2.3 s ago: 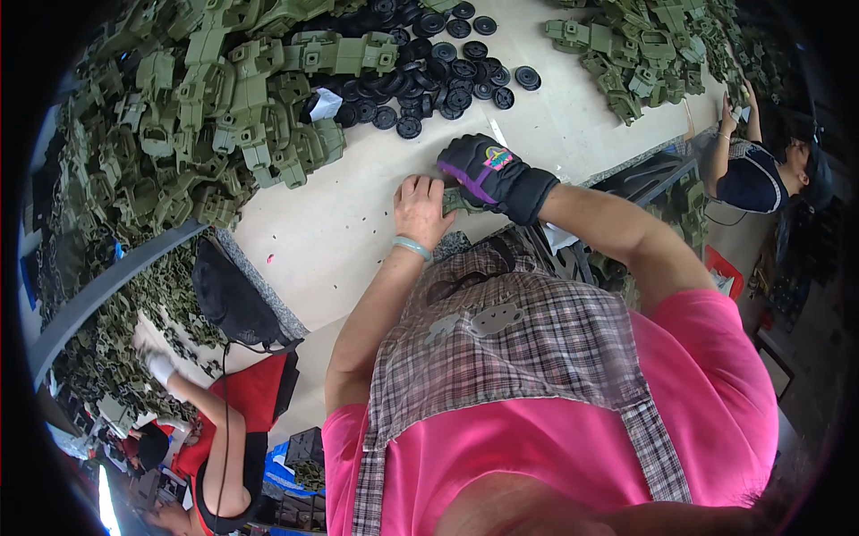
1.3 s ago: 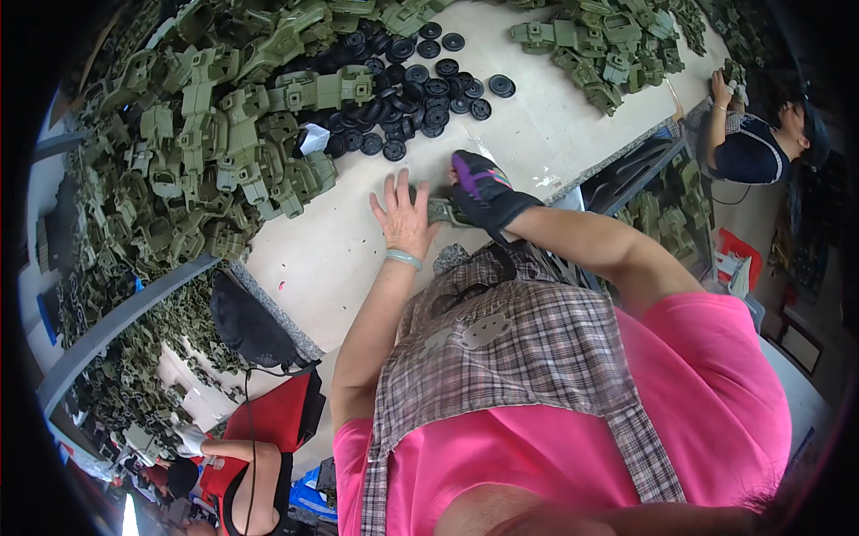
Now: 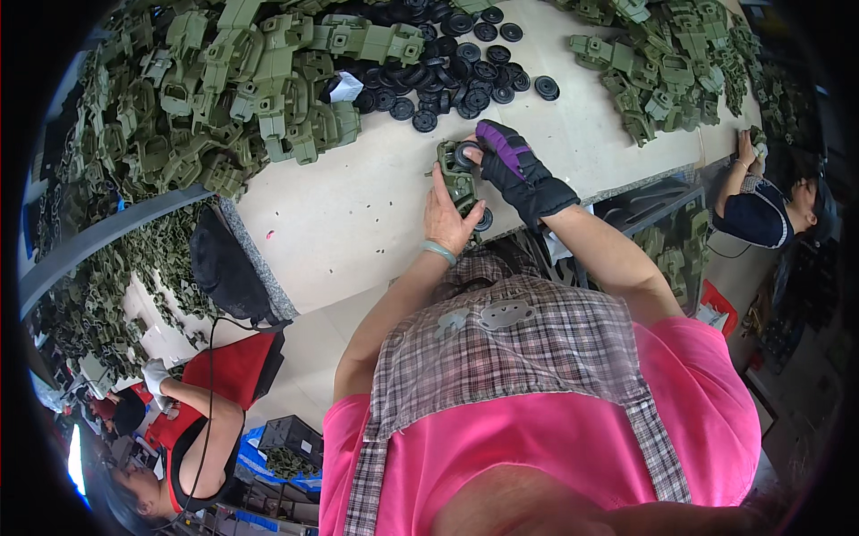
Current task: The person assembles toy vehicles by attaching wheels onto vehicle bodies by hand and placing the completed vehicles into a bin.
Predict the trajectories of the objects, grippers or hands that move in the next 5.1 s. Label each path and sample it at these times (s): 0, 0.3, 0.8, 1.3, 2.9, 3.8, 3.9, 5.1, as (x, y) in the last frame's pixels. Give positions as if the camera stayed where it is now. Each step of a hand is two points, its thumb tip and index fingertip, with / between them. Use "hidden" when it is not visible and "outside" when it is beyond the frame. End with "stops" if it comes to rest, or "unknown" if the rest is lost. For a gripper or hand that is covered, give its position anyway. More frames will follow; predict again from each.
green toy vehicle body: (458, 181) (458, 180) (465, 206) (462, 209) (622, 166) hidden hidden hidden
left hand: (482, 205)/(430, 164) (483, 204)/(431, 161) (483, 213)/(446, 177) (485, 218)/(445, 182) (434, 179)/(429, 149) (442, 196)/(448, 174) (435, 196)/(442, 173) (300, 104)/(264, 100)
right hand: (467, 153)/(471, 140) (470, 149)/(477, 135) (437, 181)/(432, 171) (422, 156)/(423, 145) (617, 214)/(625, 175) (570, 130)/(571, 106) (559, 121)/(561, 98) (551, 130)/(548, 107)

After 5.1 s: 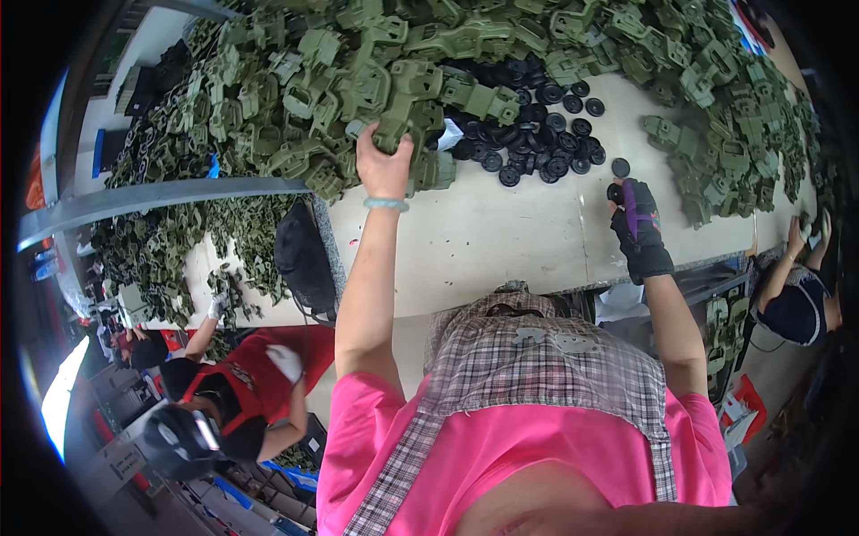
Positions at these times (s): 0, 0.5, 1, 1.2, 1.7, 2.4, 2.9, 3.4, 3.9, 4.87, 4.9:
green toy vehicle body: (396, 118) (535, 248) (533, 258) (532, 258) (531, 258) (529, 263) (531, 257) (536, 232) (532, 235) hidden hidden
black toy wheel: (616, 194) (608, 221) (575, 264) (570, 253) (560, 258) hidden hidden (526, 282) (527, 286) hidden hidden
black toy wheel: (620, 167) (620, 167) (620, 167) (620, 167) (620, 167) (620, 167) (620, 167) (620, 167) (568, 223) hidden hidden
left hand: (408, 137)/(377, 125) (510, 254)/(509, 233) (514, 270)/(521, 237) (510, 269)/(519, 240) (513, 266)/(520, 237) (514, 265)/(521, 244) (513, 264)/(522, 239) (534, 244)/(513, 201) (539, 258)/(512, 218) (540, 265)/(530, 238) (540, 267)/(530, 239)
right hand: (618, 204)/(618, 182) (604, 235)/(611, 211) (573, 276)/(577, 252) (570, 269)/(568, 241) (563, 269)/(555, 243) (540, 252)/(544, 235) (540, 245)/(547, 226) (615, 181)/(622, 168) (570, 222)/(567, 213) (523, 251)/(513, 241) (521, 249)/(512, 238)

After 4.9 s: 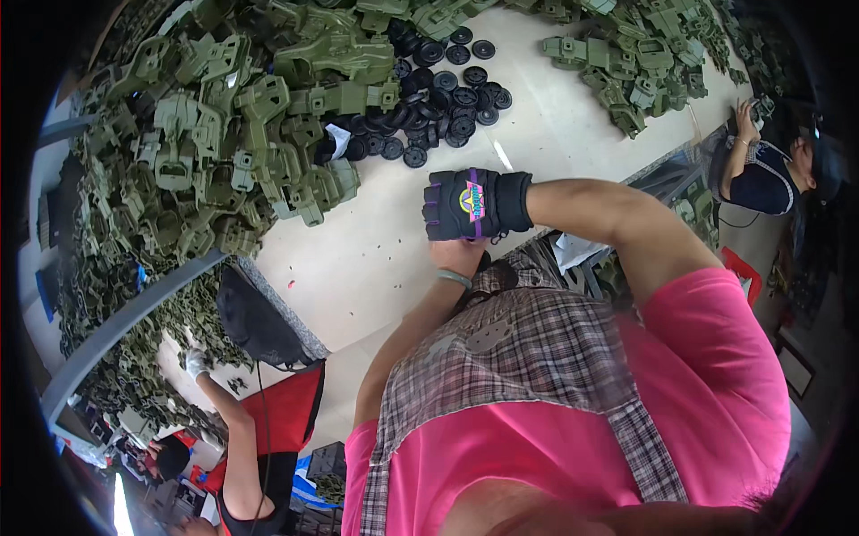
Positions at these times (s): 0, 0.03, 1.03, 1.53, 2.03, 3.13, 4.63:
green toy vehicle body: hidden hidden (474, 225) (481, 196) (492, 216) (481, 221) (473, 206)
black toy wheel: hidden hidden hidden (504, 98) (509, 100) hidden (508, 230)
black toy wheel: hidden hidden hidden hidden (502, 98) (502, 98) (523, 113)
left hand: (483, 231)/(463, 208) (484, 233)/(463, 209) (451, 209)/(462, 200) (466, 222)/(454, 191) (473, 232)/(468, 202) (478, 234)/(470, 201) (496, 213)/(430, 195)
right hand: (459, 229)/(444, 224) (456, 228)/(442, 221) (494, 177)/(485, 186) (514, 119)/(512, 86) (520, 107)/(523, 93) (482, 208)/(476, 191) (519, 116)/(513, 97)

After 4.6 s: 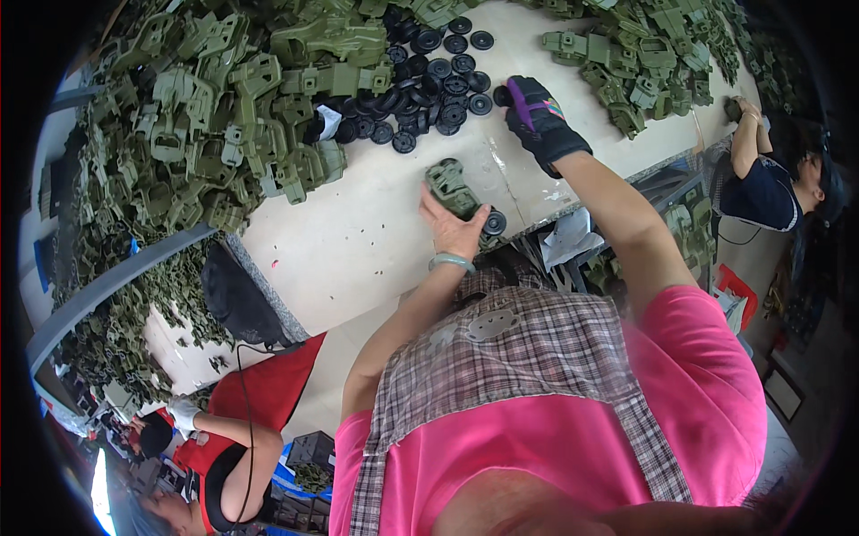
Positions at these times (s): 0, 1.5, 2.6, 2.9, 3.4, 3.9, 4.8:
green toy vehicle body: (459, 197) (465, 220) (475, 167) (564, 164) (722, 299) (696, 274) hidden
left hand: (482, 205)/(416, 183) (491, 228)/(454, 192) (485, 196)/(450, 154) (438, 189)/(427, 163) (460, 197)/(464, 177) (452, 209)/(453, 193) (306, 76)/(323, 21)
right hand: (512, 108)/(506, 89) (413, 168)/(409, 164) (496, 195)/(499, 177) (562, 222)/(579, 182) (704, 317)/(723, 312) (694, 300)/(695, 299) (504, 125)/(500, 97)

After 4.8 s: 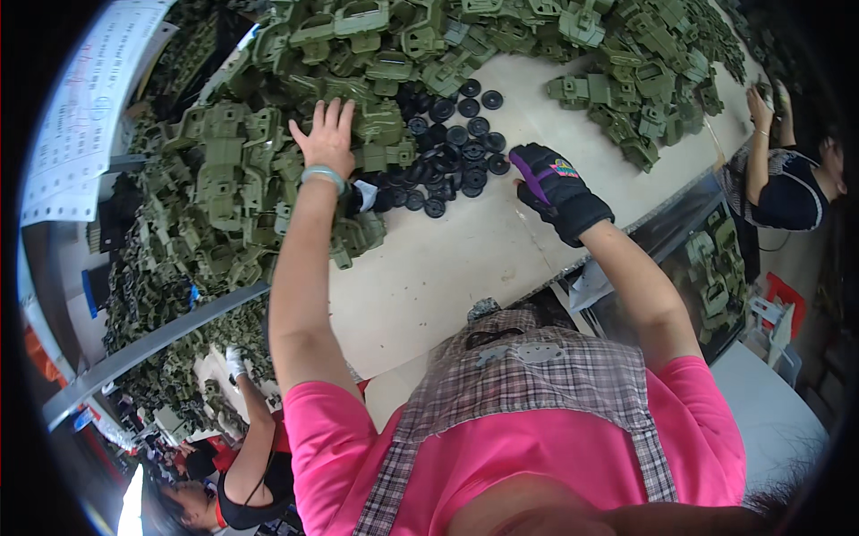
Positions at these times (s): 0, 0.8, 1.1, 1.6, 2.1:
green toy vehicle body: hidden (449, 214) (500, 249) (510, 240) (492, 235)
black toy wheel: (498, 163) (530, 186) (535, 202) (545, 220) (531, 228)
left hand: (341, 151)/(347, 101) (457, 221)/(432, 198) (490, 252)/(487, 243) (503, 266)/(495, 230) (481, 262)/(480, 229)
right hand: (522, 182)/(515, 156) (538, 199)/(536, 185) (538, 216)/(538, 195) (539, 233)/(544, 213) (538, 242)/(530, 215)

